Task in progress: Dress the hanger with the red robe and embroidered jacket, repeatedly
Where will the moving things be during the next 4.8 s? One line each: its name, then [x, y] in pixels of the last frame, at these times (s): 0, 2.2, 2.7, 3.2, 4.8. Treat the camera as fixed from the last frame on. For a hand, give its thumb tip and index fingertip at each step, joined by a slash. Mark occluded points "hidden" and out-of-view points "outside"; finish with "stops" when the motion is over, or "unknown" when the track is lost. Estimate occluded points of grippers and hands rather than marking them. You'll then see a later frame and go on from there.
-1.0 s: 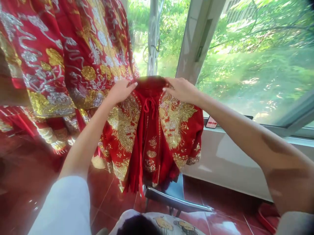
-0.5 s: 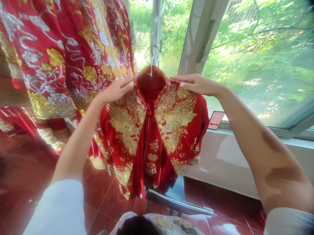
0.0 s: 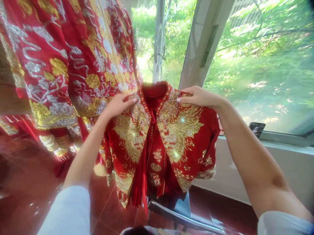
red jacket with gold phoenix embroidery: [164, 134] [159, 132] [158, 135] [159, 134] [160, 128]
right hand: [176, 100]/[181, 101] [143, 144]/[146, 149] [149, 156]/[149, 159] unknown

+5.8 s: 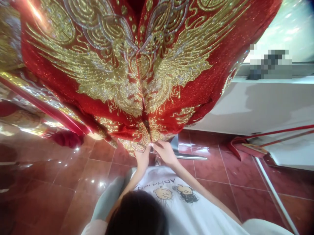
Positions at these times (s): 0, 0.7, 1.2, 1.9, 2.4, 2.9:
red jacket with gold phoenix embroidery: [147, 82] [146, 81] [144, 91] [142, 93] stops
left hand: [150, 144]/[147, 142] [150, 145]/[145, 143] [149, 139]/[143, 136] [148, 140]/[145, 146] [36, 19]/[43, 30] [27, 27]/[12, 17]
right hand: [151, 144]/[154, 150] [147, 142]/[149, 144] [139, 110]/[141, 109] [147, 52]/[151, 65] outside/[221, 6] outside/[243, 6]

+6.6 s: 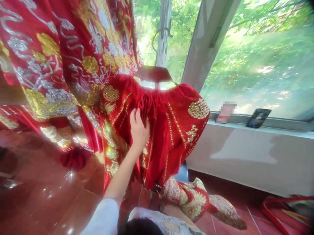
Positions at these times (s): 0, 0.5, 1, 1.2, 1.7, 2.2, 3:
red pleated robe with gold trim and drawstring: [155, 131] [155, 132] [154, 134] [155, 139] [154, 136] [155, 138] [158, 133]
left hand: [146, 120]/[142, 111] [142, 124]/[144, 122] [151, 172]/[152, 174] [159, 129]/[156, 115] [149, 150]/[147, 153] [147, 118]/[146, 119] [143, 114]/[141, 114]

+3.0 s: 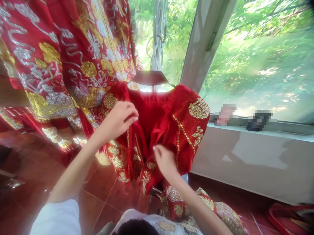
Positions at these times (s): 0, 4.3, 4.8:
left hand: [137, 116]/[136, 116] [193, 77]/[181, 81] [197, 74]/[183, 87]

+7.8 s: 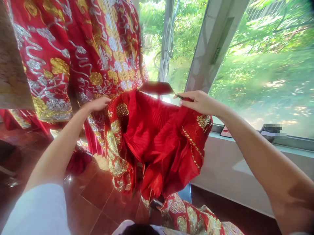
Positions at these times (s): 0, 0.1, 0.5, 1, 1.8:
dark clothes hanger: [157, 88] [156, 88] [157, 88] [164, 88] [160, 88]
left hand: [114, 101]/[113, 103] [118, 98]/[119, 98] [132, 87]/[130, 92] [166, 75]/[164, 77] [183, 84]/[178, 93]
right hand: [179, 103]/[173, 102] [180, 103]/[175, 102] [183, 104]/[178, 100] [194, 100]/[185, 98] unknown

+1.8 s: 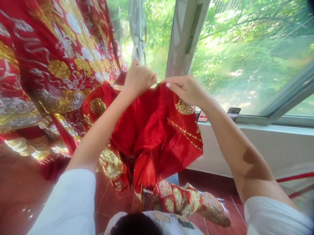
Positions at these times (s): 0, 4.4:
left hand: [156, 74]/[154, 84] [128, 145]/[124, 154]

